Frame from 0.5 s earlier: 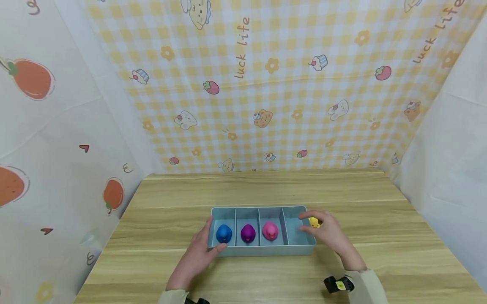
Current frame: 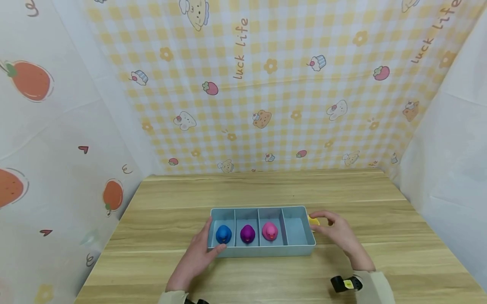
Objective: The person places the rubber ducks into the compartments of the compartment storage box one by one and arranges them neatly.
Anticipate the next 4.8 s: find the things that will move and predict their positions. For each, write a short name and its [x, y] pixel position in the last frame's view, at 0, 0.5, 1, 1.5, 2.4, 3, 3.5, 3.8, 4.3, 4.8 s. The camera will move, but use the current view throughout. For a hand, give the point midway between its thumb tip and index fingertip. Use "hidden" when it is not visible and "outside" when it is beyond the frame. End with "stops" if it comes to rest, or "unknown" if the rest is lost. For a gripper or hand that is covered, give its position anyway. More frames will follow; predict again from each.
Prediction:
yellow rubber duck: [314, 222] [314, 222] [314, 223] [315, 223] [316, 216] [303, 220] [297, 222] [295, 225] [293, 229] [294, 230]
right hand: [308, 223] [311, 223] [311, 225] [313, 223] [315, 216] [303, 222] [296, 225] [293, 228] [291, 233] [292, 234]

